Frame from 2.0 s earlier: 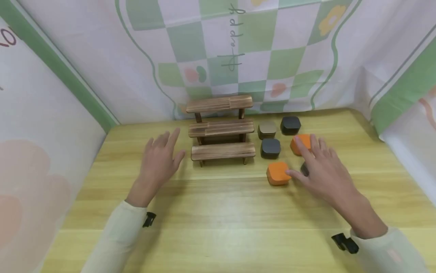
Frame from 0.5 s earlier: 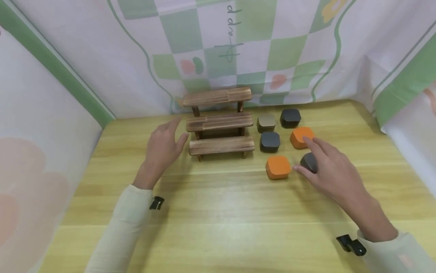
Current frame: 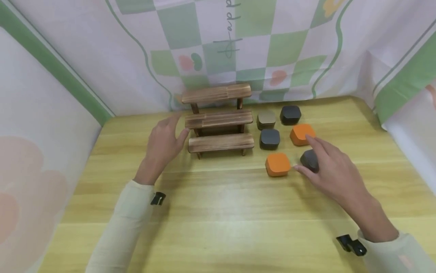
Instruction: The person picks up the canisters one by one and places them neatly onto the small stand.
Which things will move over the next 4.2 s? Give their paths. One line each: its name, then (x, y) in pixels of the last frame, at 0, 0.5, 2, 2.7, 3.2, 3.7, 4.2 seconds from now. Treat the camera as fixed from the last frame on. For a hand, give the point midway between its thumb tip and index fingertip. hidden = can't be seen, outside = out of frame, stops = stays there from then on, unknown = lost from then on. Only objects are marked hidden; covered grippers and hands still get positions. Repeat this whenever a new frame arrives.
left hand: (194, 120) (194, 118) (193, 111) (194, 109) stops
right hand: (310, 152) (311, 155) (316, 160) (319, 160) (321, 161) (323, 162) (328, 162)

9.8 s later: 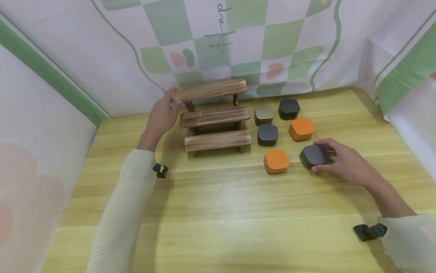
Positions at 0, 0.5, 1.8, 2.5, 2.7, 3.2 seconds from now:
dark gray square canister: (315, 156) (317, 154) (309, 146) (299, 136) (295, 134) (283, 129)
right hand: (321, 155) (323, 153) (316, 145) (306, 135) (301, 134) (289, 128)

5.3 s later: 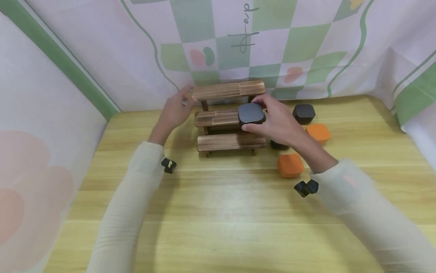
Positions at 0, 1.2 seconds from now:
dark gray square canister: (251, 115) (235, 102)
right hand: (257, 115) (241, 101)

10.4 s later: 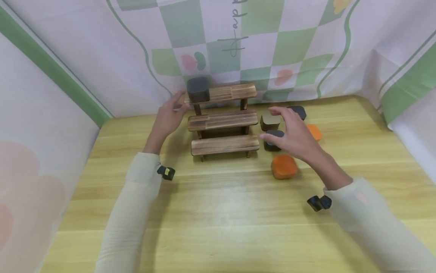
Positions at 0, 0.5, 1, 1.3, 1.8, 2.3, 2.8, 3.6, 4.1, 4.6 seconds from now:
right hand: (274, 122) (281, 129) (285, 134) (287, 140) (288, 151) (291, 157) (294, 159) (292, 164) stops

